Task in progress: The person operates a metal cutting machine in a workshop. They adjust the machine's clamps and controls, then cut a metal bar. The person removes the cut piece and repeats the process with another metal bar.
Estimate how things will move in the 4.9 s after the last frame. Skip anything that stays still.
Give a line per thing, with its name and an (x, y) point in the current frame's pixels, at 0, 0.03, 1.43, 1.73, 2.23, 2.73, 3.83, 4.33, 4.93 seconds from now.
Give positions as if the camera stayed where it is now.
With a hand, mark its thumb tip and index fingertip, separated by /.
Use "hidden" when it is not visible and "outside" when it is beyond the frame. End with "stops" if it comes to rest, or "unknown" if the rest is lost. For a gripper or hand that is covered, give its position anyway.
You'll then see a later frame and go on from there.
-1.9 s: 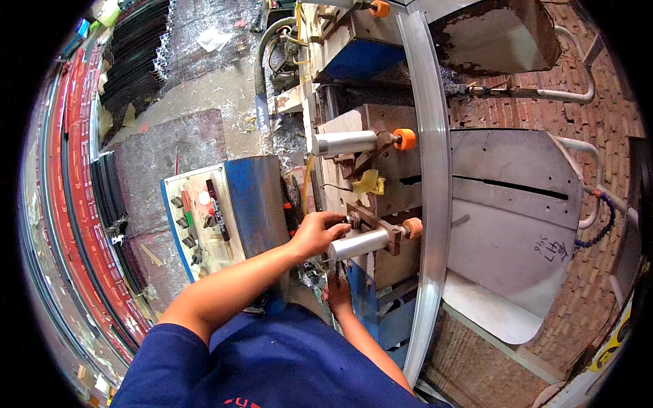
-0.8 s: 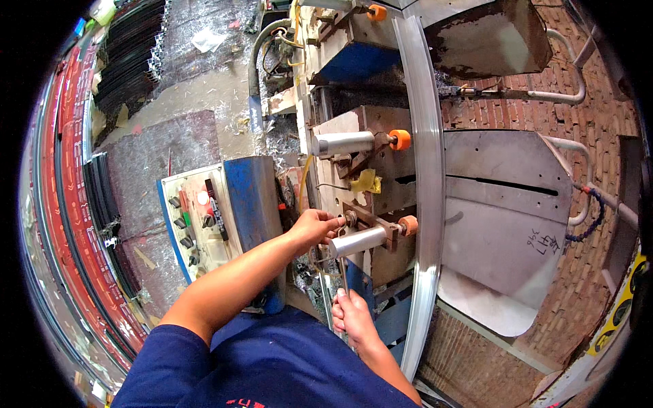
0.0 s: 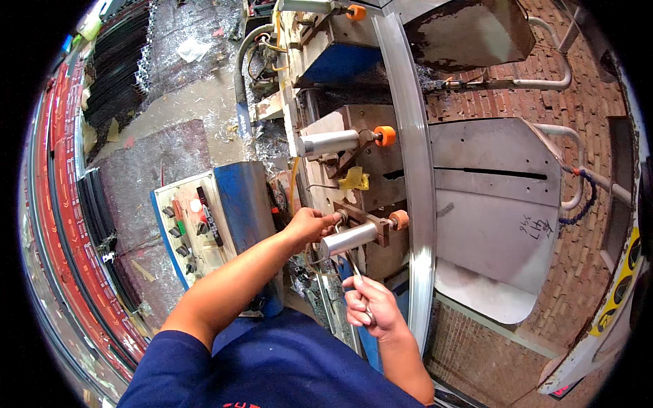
steel wrench: (356, 274) (355, 275) (329, 264) (346, 273) (350, 280) (346, 278) (322, 279) (321, 267) (320, 252)
left hand: (339, 216)/(334, 230) (340, 215)/(335, 229) (339, 226)/(335, 220) (340, 221)/(336, 227) (362, 250)/(344, 229) (356, 252)/(342, 235) (352, 257)/(341, 237) (401, 350)/(406, 327) outside
right hand: (352, 282)/(343, 291) (350, 283)/(341, 291) (321, 264)/(317, 276) (341, 286)/(339, 297) (350, 288)/(342, 291) (345, 290)/(336, 289) (311, 272)/(311, 268) (309, 265)/(308, 270) (316, 254)/(308, 262)

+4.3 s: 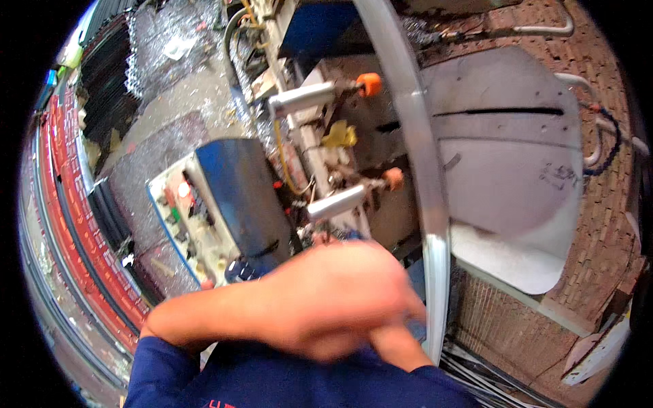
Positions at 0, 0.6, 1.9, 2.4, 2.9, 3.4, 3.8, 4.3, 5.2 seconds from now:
steel wrench: (329, 236) (325, 220) (342, 241) (337, 233) (325, 233) (341, 242) (338, 243) (330, 234) (343, 240)
left hand: (384, 330)/(393, 300) outside (335, 186)/(332, 196) (333, 191)/(324, 196) (329, 191)/(320, 196) (333, 185)/(331, 199) (333, 191)/(328, 196) (331, 191)/(325, 192) (335, 186)/(332, 196)
right hand: (316, 235)/(316, 241) (320, 223)/(313, 232) (336, 251)/(332, 259) (328, 235)/(328, 246) (319, 231)/(316, 241) (338, 252)/(333, 261) (329, 243)/(327, 254) (323, 235)/(321, 243) (339, 249)/(337, 263)

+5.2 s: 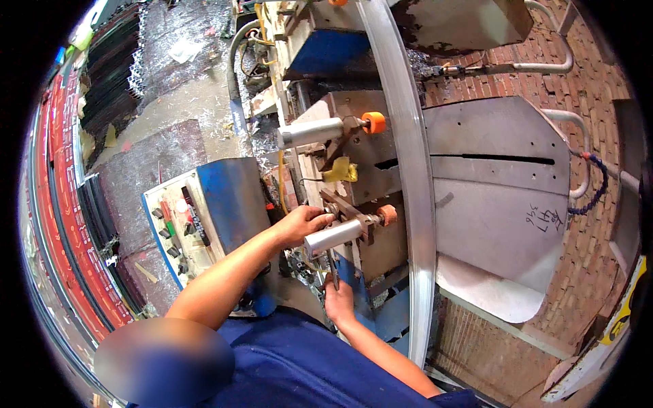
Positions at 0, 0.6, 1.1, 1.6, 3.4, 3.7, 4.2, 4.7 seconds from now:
steel wrench: (333, 268) (317, 261) (320, 257) (334, 263) hidden hidden hidden (71, 308)
left hand: (332, 217)/(327, 226) (328, 223)/(319, 221) (327, 220)/(322, 223) (333, 216)/(328, 226) (241, 319)/(244, 313) (215, 361)/(217, 359) (165, 375)/(167, 369) (78, 299)/(79, 299)
right hand: (328, 276)/(325, 289) (308, 258)/(307, 267) (318, 268)/(312, 275) (329, 274)/(326, 286) (311, 346)/(306, 339) (296, 400)/(289, 390) outside (60, 335)/(59, 315)

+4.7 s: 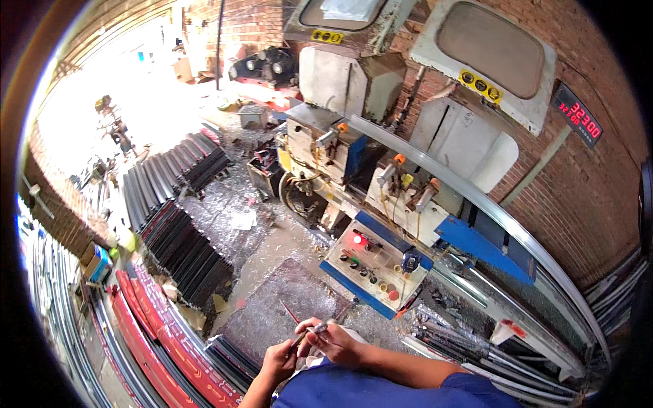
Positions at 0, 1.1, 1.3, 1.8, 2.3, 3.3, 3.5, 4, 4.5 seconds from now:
steel wrench: (304, 336) (232, 263) (222, 228) (227, 199) (260, 210) (267, 199) (271, 194) (279, 164) (307, 152)
left hand: (298, 347)/(298, 348) (223, 270)/(216, 274) (218, 235)/(213, 241) (222, 205)/(217, 211) (250, 212)/(243, 217) (257, 200)/(248, 204) (261, 194)/(253, 197) (269, 161)/(263, 165) (293, 149)/(291, 151)
right hand: (308, 337)/(299, 332) (350, 245)/(350, 251) (347, 253)/(348, 261) (377, 290)/(387, 306) (386, 305)/(381, 314) (375, 308)/(369, 312) (359, 311)/(355, 316) (307, 207)/(307, 213) (301, 160)/(303, 164)

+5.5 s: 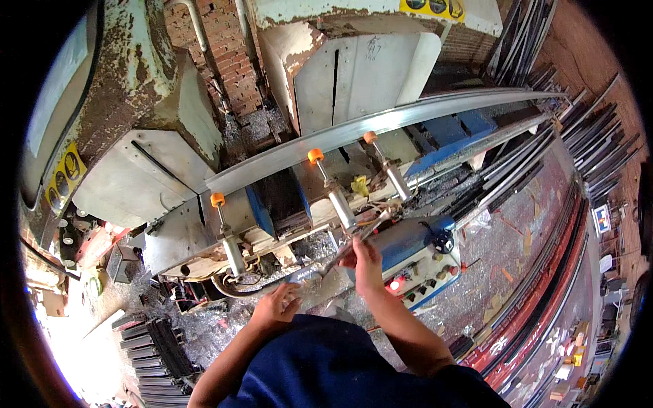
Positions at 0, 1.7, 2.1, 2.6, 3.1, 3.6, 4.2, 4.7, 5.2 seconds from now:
gray pneumatic slide block: hidden hidden (259, 265) (259, 266) (262, 271) (270, 303) (246, 350) (178, 269) (193, 228)
left hand: (299, 302)/(297, 289) (256, 300)/(252, 297) (265, 277)/(253, 265) (264, 277)/(252, 264) (262, 280)/(258, 273) (265, 316)/(261, 304) (243, 383)/(248, 362) (175, 309)/(184, 281) (204, 356)/(204, 359)
right hand: (357, 239)/(351, 246) (300, 368)/(308, 364) (306, 367)/(312, 364) (311, 368)/(315, 364) (299, 369)/(301, 366) (292, 366)/(298, 363) (246, 386)/(264, 355) (188, 282)/(197, 257) (197, 231)/(201, 225)

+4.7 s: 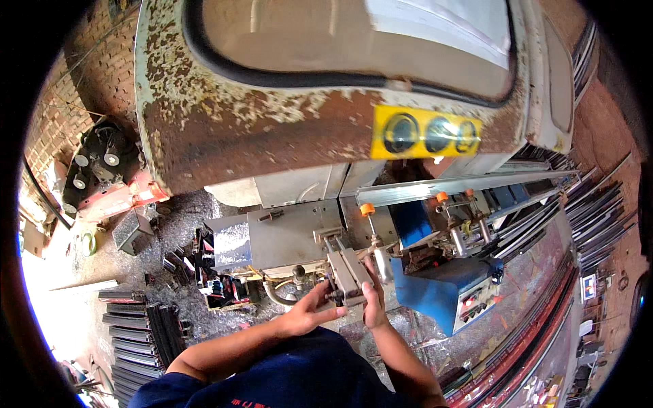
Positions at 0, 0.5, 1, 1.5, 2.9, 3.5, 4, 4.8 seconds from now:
gray pneumatic slide block: (344, 269) (350, 231) (342, 227) (354, 241) hidden (342, 236) (334, 226) (338, 225)
pair of thin air hoses: (331, 293) (331, 293) (331, 293) (331, 293) hidden (336, 285) (316, 276) (297, 274)
left hand: (342, 311)/(339, 283) (251, 362)/(248, 365) (282, 380)/(283, 383) (254, 360)/(256, 361) (351, 266)/(347, 253) (343, 259)/(338, 243) (334, 253)/(327, 234) (334, 249)/(337, 241)
right hand: (364, 283)/(365, 260) (364, 235)/(356, 229) (358, 235)/(352, 220) (366, 239)/(361, 232) (261, 229)/(261, 218) (344, 285)/(347, 274) (344, 273)/(343, 275) (328, 271)/(330, 276)

